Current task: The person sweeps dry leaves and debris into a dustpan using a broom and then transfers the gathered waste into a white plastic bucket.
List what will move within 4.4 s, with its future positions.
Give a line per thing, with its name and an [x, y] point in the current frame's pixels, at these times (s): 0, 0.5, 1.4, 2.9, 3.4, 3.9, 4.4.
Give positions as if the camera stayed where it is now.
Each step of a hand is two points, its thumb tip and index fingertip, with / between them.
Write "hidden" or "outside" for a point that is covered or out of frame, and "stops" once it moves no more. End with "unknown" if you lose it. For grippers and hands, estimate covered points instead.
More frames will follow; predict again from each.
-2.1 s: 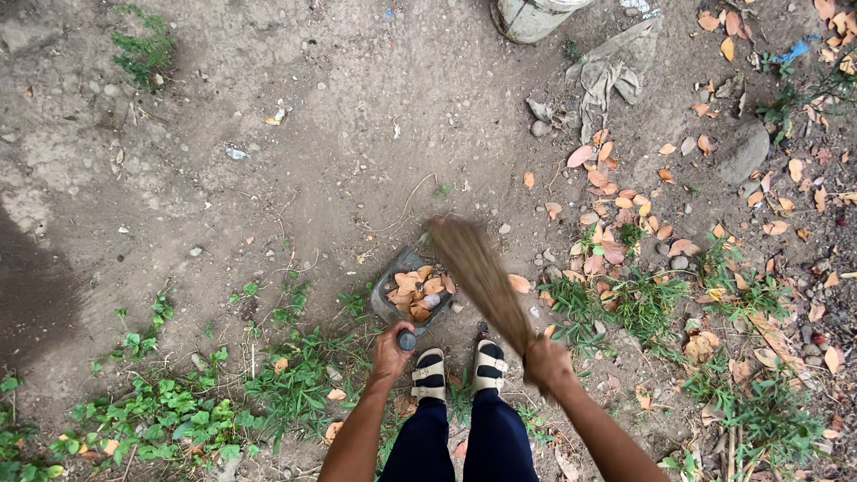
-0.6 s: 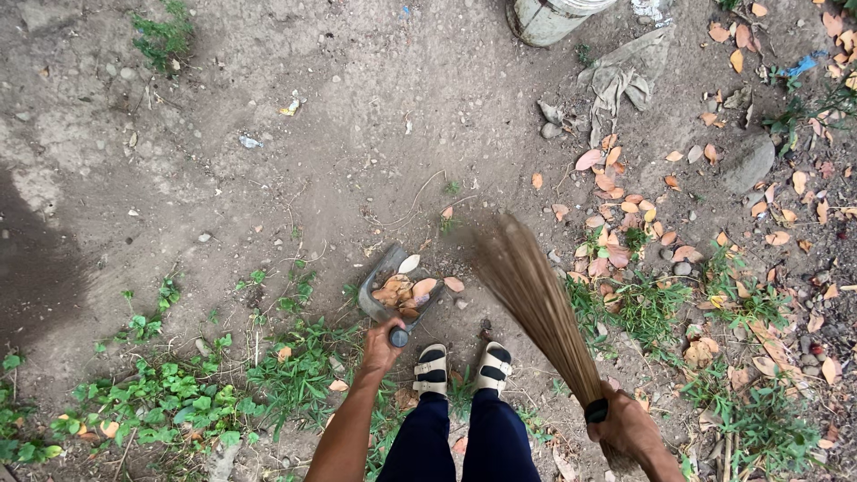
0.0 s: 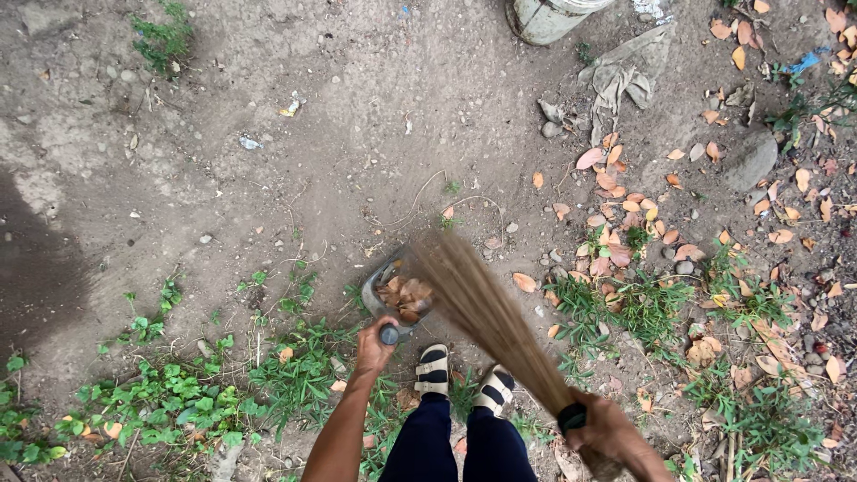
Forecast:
brown stick broom: [498, 328] [493, 265] [432, 267] [541, 292] [551, 217] [532, 207] [605, 240]
gray long-handled dustpan: [396, 293] [385, 288] [365, 278] [434, 206] [420, 163] [431, 143] [486, 109]
left hand: [398, 335]/[399, 321] [367, 327]/[366, 312] [364, 319]/[356, 303] [385, 230]/[378, 219] [368, 183]/[359, 172] [376, 151]/[364, 139] [438, 107]/[432, 94]
right hand: [570, 445]/[568, 390] [516, 341]/[520, 328] [482, 349]/[482, 326] [565, 377]/[567, 369] [570, 275]/[566, 273] [539, 260]/[543, 261] [587, 327]/[588, 325]

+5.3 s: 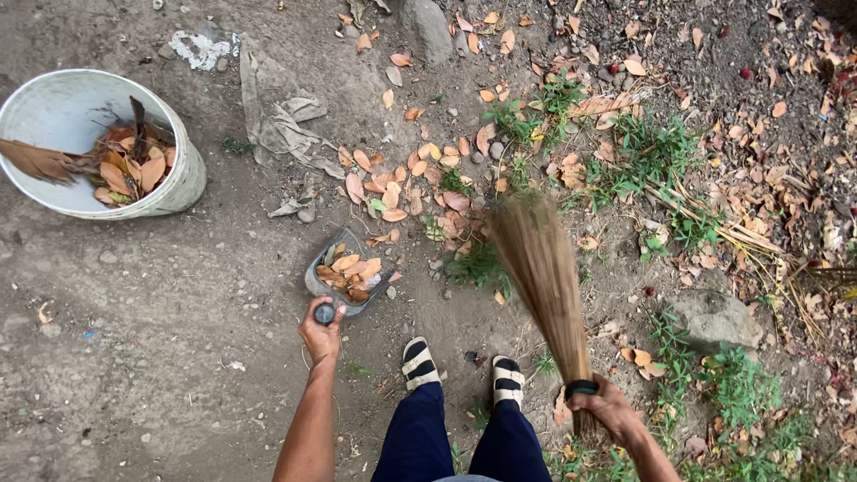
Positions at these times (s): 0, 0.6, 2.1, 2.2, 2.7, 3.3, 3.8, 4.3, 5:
brown stick broom: [552, 295] [472, 334] [477, 312] [467, 306] [547, 319] [694, 303] [513, 263] [540, 253] [545, 251]
gray long-handled dustpan: [347, 273] [360, 270] [369, 264] [368, 262] [370, 265] [384, 265] [385, 267] [389, 261] [404, 263]
left hand: [345, 306]/[329, 300] [364, 307]/[349, 299] [373, 301]/[360, 289] [372, 302]/[358, 290] [376, 306]/[361, 294] [390, 302]/[378, 289] [392, 308]/[379, 294] [394, 301]/[379, 293] [411, 299]/[396, 292]
right hand: [569, 402]/[572, 382] [513, 425]/[521, 403] [484, 382]/[489, 376] [487, 392]/[487, 384] [545, 405]/[551, 394] [683, 412]/[702, 399] [519, 318]/[519, 317] [564, 318]/[560, 313] [597, 308]/[582, 290]

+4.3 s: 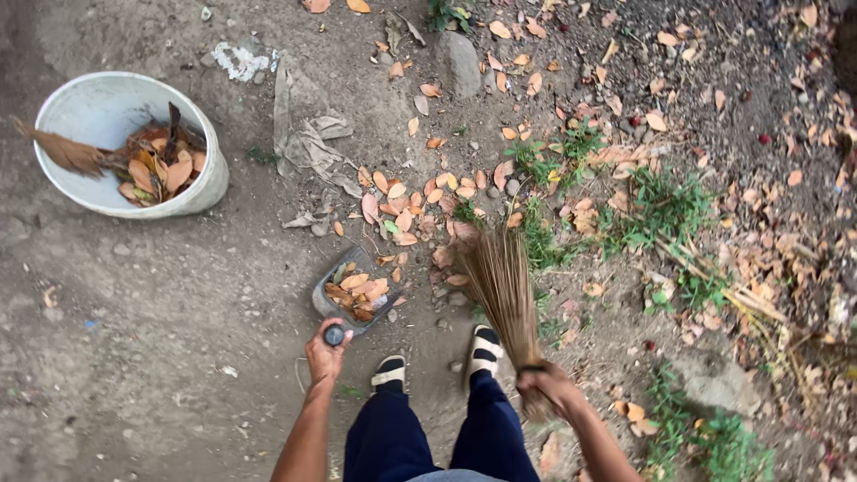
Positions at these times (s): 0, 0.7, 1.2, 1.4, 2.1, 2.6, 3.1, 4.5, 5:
brown stick broom: [509, 308] [515, 306] [533, 314] [546, 316] [511, 331] [570, 288] [651, 161] [436, 223] [513, 263]
gray long-handled dustpan: [355, 291] [370, 295] [368, 303] [370, 305] [354, 322] [358, 315] [366, 313] [349, 334] [347, 333]
left hand: [352, 333]/[339, 322] [370, 333]/[356, 324] [381, 341]/[366, 331] [380, 345]/[366, 335] [375, 358]/[360, 346] [374, 350]/[360, 338] [378, 348]/[364, 338] [377, 361]/[362, 349] [375, 356]/[359, 345]
right hand: [520, 381]/[519, 374] [555, 377]/[547, 353] [619, 429]/[613, 376] [590, 402]/[584, 384] [542, 408]/[543, 392] [633, 380]/[625, 350] [793, 266]/[798, 217] [504, 285]/[505, 267] [596, 343]/[582, 299]

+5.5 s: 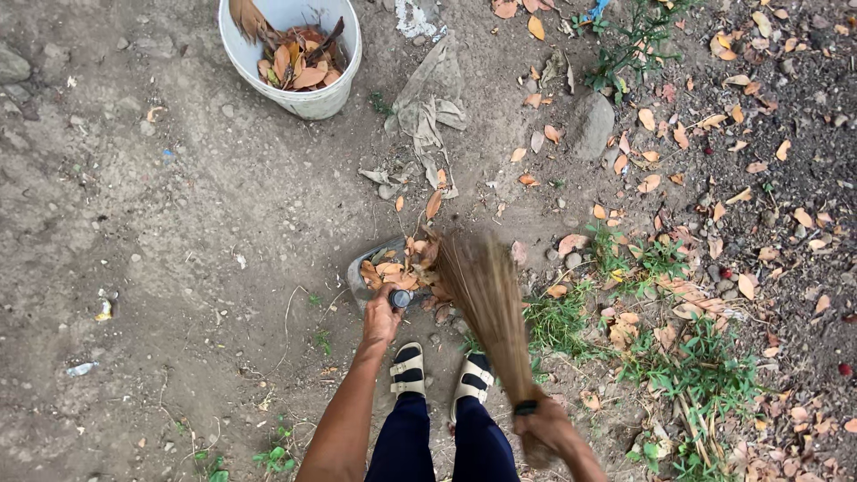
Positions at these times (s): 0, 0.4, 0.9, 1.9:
brown stick broom: [493, 321] [503, 322] [437, 325] [414, 114]
gray long-handled dustpan: [388, 274] [389, 272] [376, 264] [317, 33]
left hand: [398, 306]/[395, 285] [399, 304]/[396, 284] [399, 301]/[398, 286] [313, 36]/[307, 5]
right hand: [522, 428]/[525, 402] [501, 416]/[511, 386] [463, 452]/[482, 392] [463, 257]/[483, 199]

